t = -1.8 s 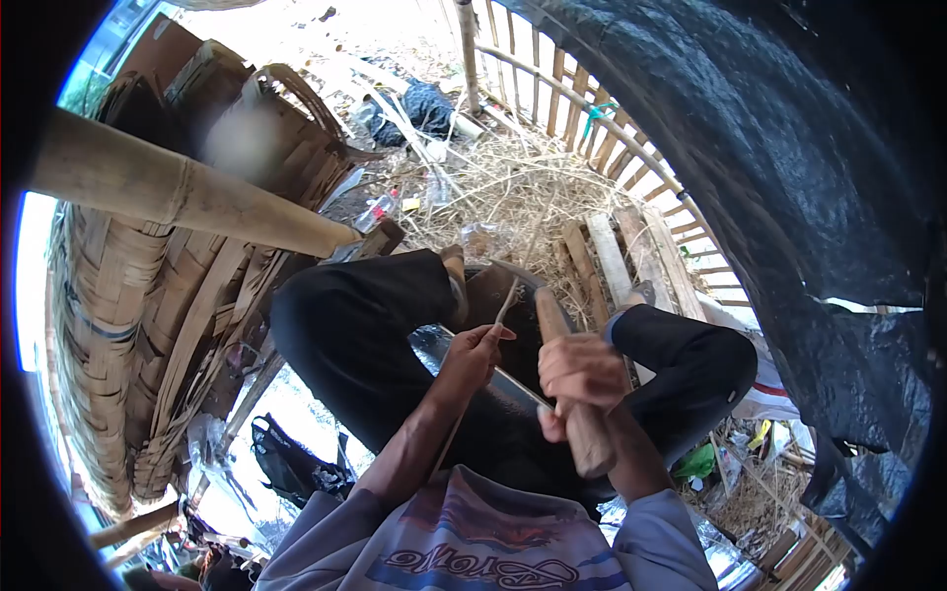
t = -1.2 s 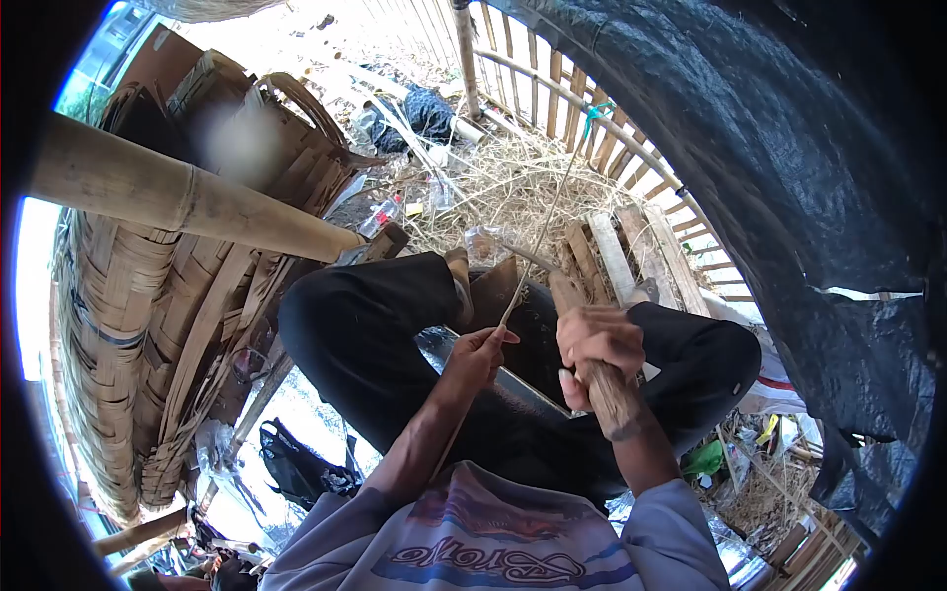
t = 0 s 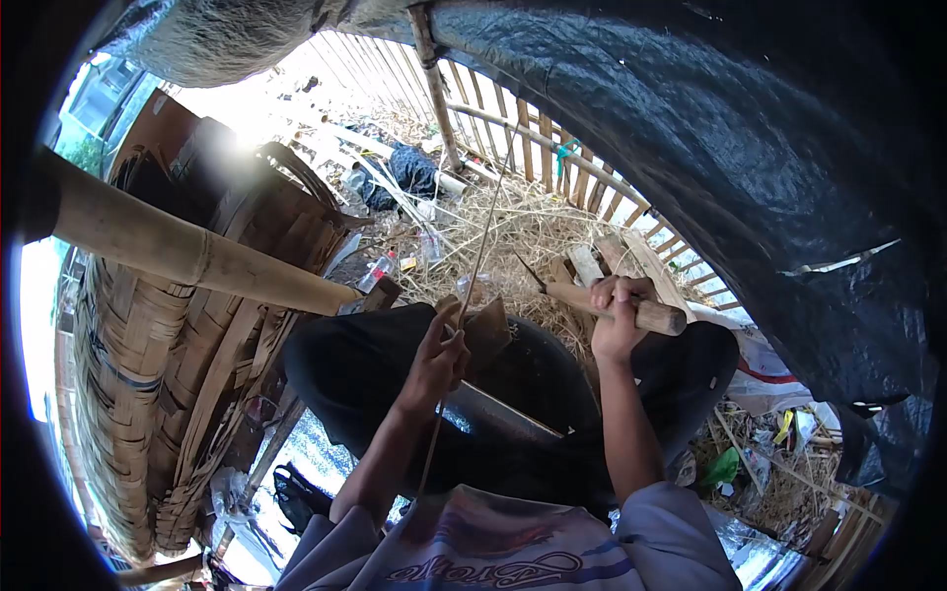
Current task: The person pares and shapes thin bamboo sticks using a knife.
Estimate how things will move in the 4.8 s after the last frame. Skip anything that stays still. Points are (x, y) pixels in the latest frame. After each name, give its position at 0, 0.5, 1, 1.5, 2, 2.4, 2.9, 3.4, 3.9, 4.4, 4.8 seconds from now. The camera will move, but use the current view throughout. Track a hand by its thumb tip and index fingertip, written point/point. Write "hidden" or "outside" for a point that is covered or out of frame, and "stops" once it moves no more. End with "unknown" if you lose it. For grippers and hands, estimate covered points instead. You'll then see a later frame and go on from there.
thin bamboo stick: (463, 310) (333, 201) (308, 294) (318, 308) (275, 200) (322, 157) (352, 270) (341, 309) (339, 327) (349, 321) (351, 322)
wooden-handled knife: (595, 301) (611, 325) (591, 320) (597, 323) (590, 312) (612, 304) (598, 296) (580, 296) (541, 315) (536, 320) (544, 322)
left hand: (463, 332)/(471, 315) (328, 169)/(367, 171) (321, 223)/(331, 197) (336, 221)/(337, 216) (331, 167)/(336, 176) (369, 160)/(383, 200) (349, 240)/(368, 275) (278, 278)/(316, 313) (270, 308)/(310, 336) (287, 303)/(328, 334) (295, 308)/(329, 341)
right hand: (617, 291)/(620, 294) (642, 295)/(647, 302) (615, 278)/(625, 286) (605, 283)/(606, 295) (585, 280)/(586, 294) (614, 266)/(613, 281) (593, 261)/(594, 275) (575, 266)/(581, 271) (539, 292)/(544, 297) (595, 324)/(593, 324) (600, 313)/(596, 318)

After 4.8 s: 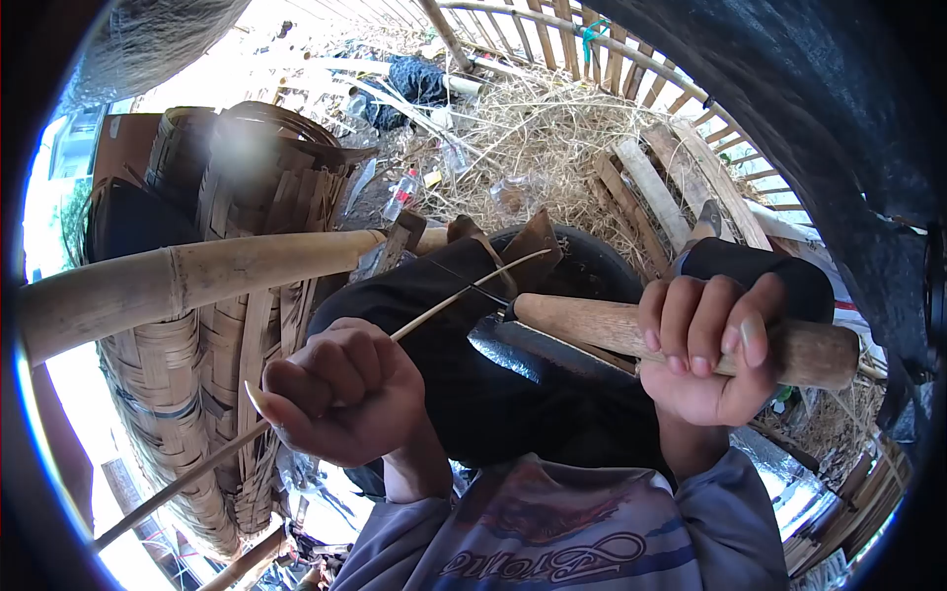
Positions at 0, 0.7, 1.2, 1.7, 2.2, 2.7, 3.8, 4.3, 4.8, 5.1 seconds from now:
thin bamboo stick: (337, 375) (334, 373) (323, 359) (306, 368) (289, 379) (304, 376) (313, 375) (318, 376) (323, 377) (325, 374)
wooden-handled knife: (644, 331) (624, 313) (613, 244) (603, 246) (596, 248) (591, 240) (598, 256) stops
left hand: (247, 396)/(316, 409) (250, 390)/(320, 402) (238, 366)/(306, 382) (238, 354)/(311, 381) (246, 350)/(312, 379) (253, 350)/(314, 382) (245, 365)/(312, 385) unknown
right hand: (738, 330)/(723, 326) (627, 299)/(638, 303) (609, 215)/(616, 225) (596, 227)/(599, 230) (586, 239)/(588, 241) (586, 229)/(592, 227) (580, 238)/(595, 243) stops

